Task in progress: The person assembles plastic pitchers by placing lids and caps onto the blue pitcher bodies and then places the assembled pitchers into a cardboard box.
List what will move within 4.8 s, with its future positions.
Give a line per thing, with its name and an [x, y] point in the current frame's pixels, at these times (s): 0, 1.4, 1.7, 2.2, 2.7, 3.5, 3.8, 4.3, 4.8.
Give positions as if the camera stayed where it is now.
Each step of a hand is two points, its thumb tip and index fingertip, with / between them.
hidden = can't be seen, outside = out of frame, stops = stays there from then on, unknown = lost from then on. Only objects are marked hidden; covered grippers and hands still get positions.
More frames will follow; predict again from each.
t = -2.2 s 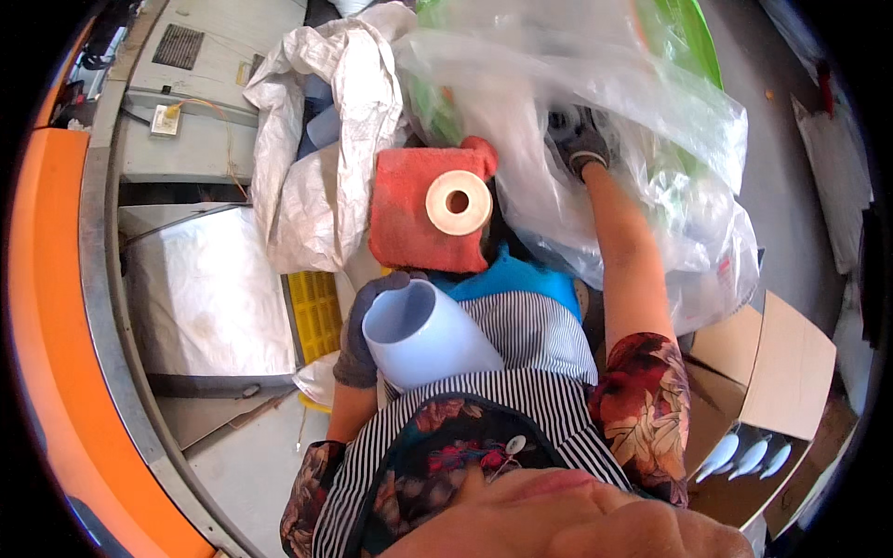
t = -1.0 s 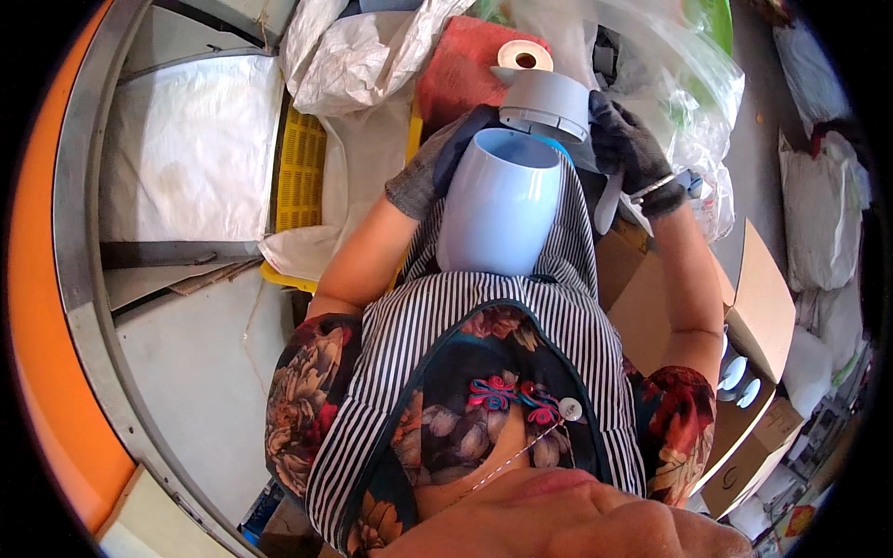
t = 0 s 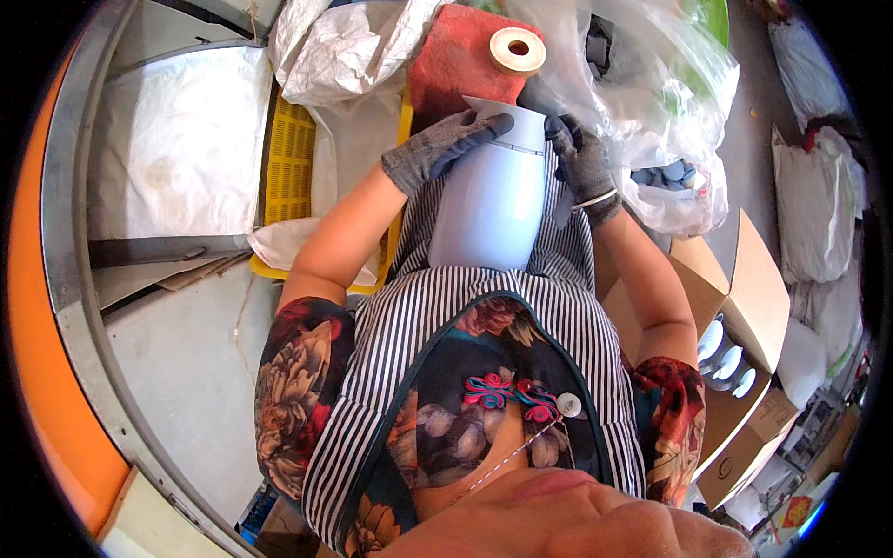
blue pitcher body: [490, 206] [465, 53] [474, 41] [447, 70] [533, 245] [490, 269] [492, 283] [490, 274] [492, 266]
grey pitcher top with spout and handle: [511, 126] outside outside [453, 18] [549, 236] [536, 215] [552, 243] [548, 230] [443, 249]
round wooden block with hole: [518, 50] outside [604, 8] [515, 19] [533, 56] stops
left hand: [500, 134]/[517, 118] [492, 32]/outside outside outside [550, 119]/[551, 78] [512, 159]/[524, 136] [529, 164]/[538, 142] [518, 165]/[530, 145] [410, 182]/[415, 147]
right hand: [549, 121]/[549, 126] outside outside [516, 51]/[496, 26] [543, 248]/[559, 126] [631, 239]/[621, 196] [590, 241]/[559, 231] [635, 213]/[622, 213] [621, 175]/[633, 171]

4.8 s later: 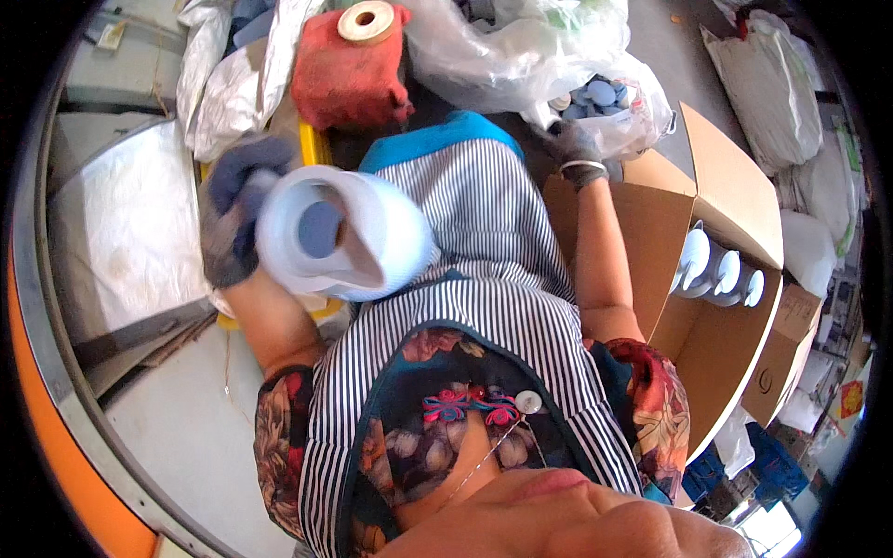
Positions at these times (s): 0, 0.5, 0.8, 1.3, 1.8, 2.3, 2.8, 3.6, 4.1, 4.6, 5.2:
blue pitcher body: [380, 237] [344, 207] [339, 250] [356, 187] [363, 229] [303, 179] [358, 192] [720, 302] [697, 309] [691, 350] [691, 350]
grey pitcher top with spout and handle: [318, 230] [270, 218] [259, 238] [348, 157] [384, 192] [377, 141] [390, 147] [796, 344] [725, 323] [716, 358] [716, 358]
blue pitcher cap: hidden hidden hidden [582, 114] [358, 220] [351, 169] [393, 149] [823, 371] [742, 327] [721, 370] [721, 370]
blue pitcher body: hidden hidden hidden hidden hidden hidden hidden [143, 370] [143, 370] [143, 370] [195, 206]
left hand: [264, 175]/[275, 149] [239, 248]/[214, 219] [223, 259]/[214, 238] [303, 226]/[276, 209] [353, 229]/[330, 185] [397, 200]/[366, 167] [386, 167]/[365, 133] [568, 247]/[625, 158] [419, 177]/[428, 140] [238, 192]/[232, 195] [275, 196]/[273, 203]
right hand: [534, 123]/[550, 117] [536, 125]/[545, 122] [539, 138]/[548, 137] [620, 124]/[608, 104] [433, 238]/[365, 142] [413, 179]/[422, 56] [447, 155]/[430, 81] [800, 337]/[821, 294] [719, 319]/[722, 306] [750, 291]/[764, 268] [502, 57]/[476, 25]

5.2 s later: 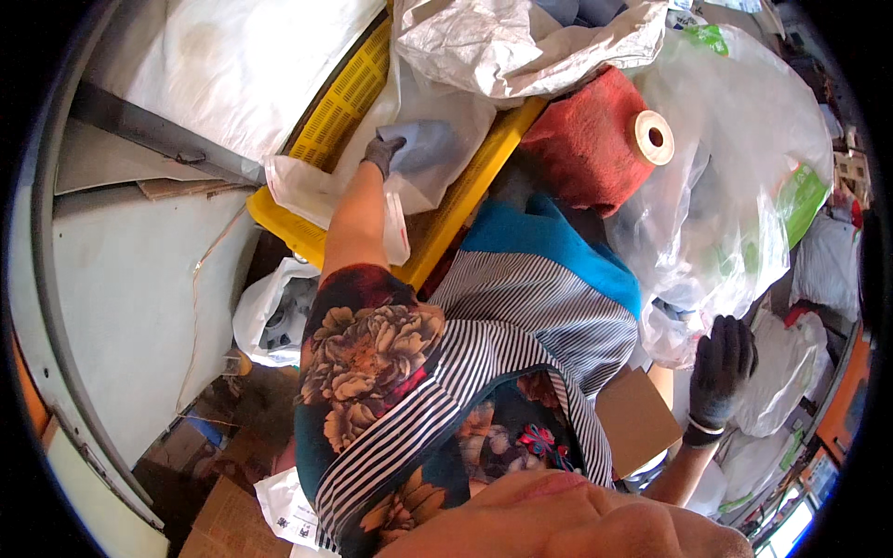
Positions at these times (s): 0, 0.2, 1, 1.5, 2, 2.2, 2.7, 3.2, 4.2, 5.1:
blue pitcher body: [416, 145] [438, 126] [615, 251] [590, 264] [628, 251] [652, 279] [701, 291] [708, 270] [673, 400] [683, 386]
grey pitcher top with spout and handle: hidden hidden hidden hidden hidden hidden hidden hidden [700, 243] [722, 267]
left hand: [410, 138]/[395, 136] [389, 128]/[383, 120] [600, 309]/[629, 295] [665, 127]/[655, 171] [658, 102]/[660, 80] [606, 200]/[608, 182] [608, 215]/[606, 205] [618, 203]/[613, 197] [666, 323]/[667, 312] [647, 267]/[650, 269]
right hand: [706, 352]/[718, 331] [663, 309]/[675, 285] [601, 314]/[659, 242] [596, 326]/[651, 246] [617, 297]/[688, 252] [641, 292]/[662, 245] [659, 176]/[660, 177] [679, 173]/[677, 173] [703, 237]/[701, 246] [701, 272]/[712, 259]

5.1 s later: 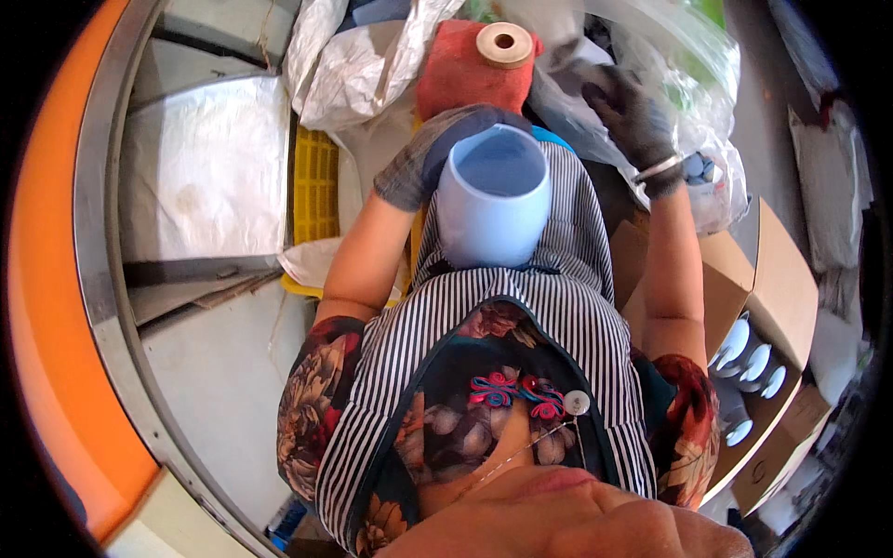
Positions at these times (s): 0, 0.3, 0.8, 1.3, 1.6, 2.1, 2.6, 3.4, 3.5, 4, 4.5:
round wooden block with hole: [504, 43] [504, 43] [504, 43] [504, 43] [504, 43] [497, 41] [547, 37] outside outside [492, 47] [492, 47]
blue pitcher body: [494, 195] [507, 211] [507, 217] [504, 217] [504, 219] [456, 196] [431, 71] [433, 65] [433, 65] [392, 159] [496, 161]
grey pitcher top with spout and handle: [575, 67] [525, 120] [522, 130] [525, 134] [518, 140] [434, 126] [410, 18] [388, 22] [388, 22] [372, 84] [490, 80]
left hand: [494, 136]/[517, 135] [490, 126]/[518, 124] [473, 111]/[511, 124] [516, 124]/[524, 127] [516, 153]/[518, 133] [453, 184]/[435, 117] [450, 51]/[406, 3] outside outside [367, 148]/[368, 155] [373, 167]/[423, 114]
right hand: [590, 93]/[597, 73] [603, 118]/[581, 128] [595, 137]/[578, 144] [585, 138]/[578, 140] [580, 149]/[578, 146] [515, 56]/[521, 24] [545, 43]/[550, 25] outside outside [568, 93]/[577, 66] [633, 162]/[643, 173]

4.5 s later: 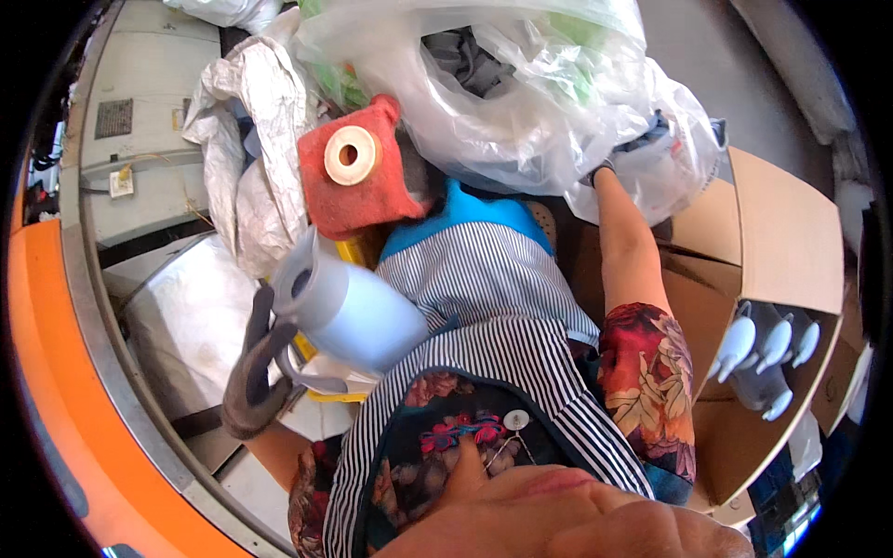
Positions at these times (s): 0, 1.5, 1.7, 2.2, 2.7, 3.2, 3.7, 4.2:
blue pitcher body: [370, 321] [324, 368] [294, 325] [335, 381] [437, 472] [730, 391] [713, 333] [674, 440]
grey pitcher top with spout and handle: [307, 283] [311, 373] [309, 321] [323, 377] [406, 498] [789, 405] [743, 344] [687, 456]
blue pitcher cap: hidden [313, 379] [316, 318] [337, 368] [585, 377] [705, 361] [754, 348] [694, 462]
left hand: [285, 370]/[288, 323] [339, 357]/[301, 330] [352, 322]/[320, 305] [339, 367]/[320, 334] [448, 418]/[357, 430] [607, 407]/[640, 380] [538, 343]/[550, 316] [466, 333]/[469, 308]
right hand: [581, 145]/[599, 149] [377, 355]/[291, 328] [364, 293]/[325, 219] [419, 366]/[332, 329] [481, 422]/[413, 435] [797, 383]/[806, 370] [717, 358]/[717, 343] [734, 368]/[741, 350]

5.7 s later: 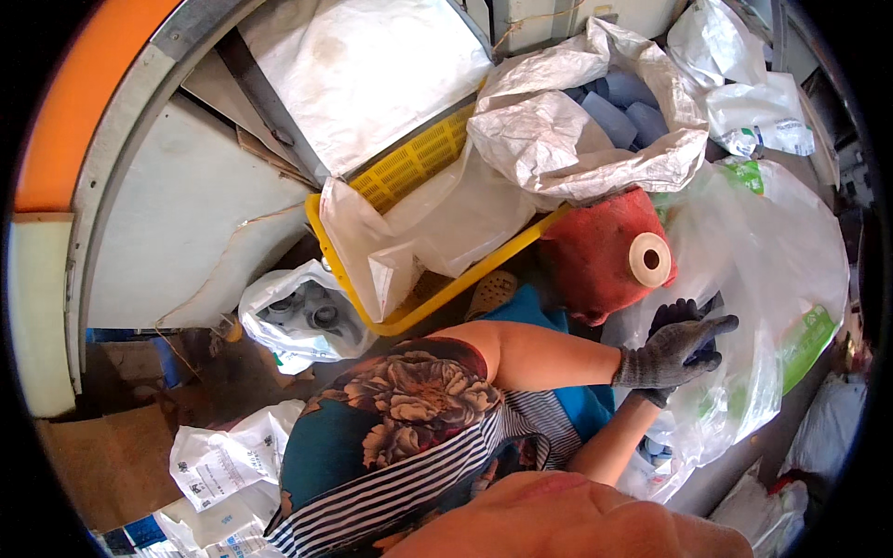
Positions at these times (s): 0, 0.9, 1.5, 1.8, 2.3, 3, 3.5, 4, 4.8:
blue pitcher body: hidden hidden hidden hidden hidden hidden [452, 36] [452, 36] [463, 59]
left hand: [708, 362]/[730, 321] [708, 360]/[728, 331] [689, 336]/[710, 312] [684, 330]/[704, 308] [695, 340]/[713, 318] [711, 289]/[705, 213] [397, 121]/[424, 134] [461, 90]/[442, 102] [487, 68]/[487, 59]
right hand: [688, 303]/[689, 271] [686, 330]/[691, 305] [662, 291]/[667, 273] [660, 288]/[665, 270] [667, 294]/[674, 280] [660, 295]/[680, 286] [653, 276]/[659, 264] [648, 277]/[649, 267] [638, 279]/[637, 268]

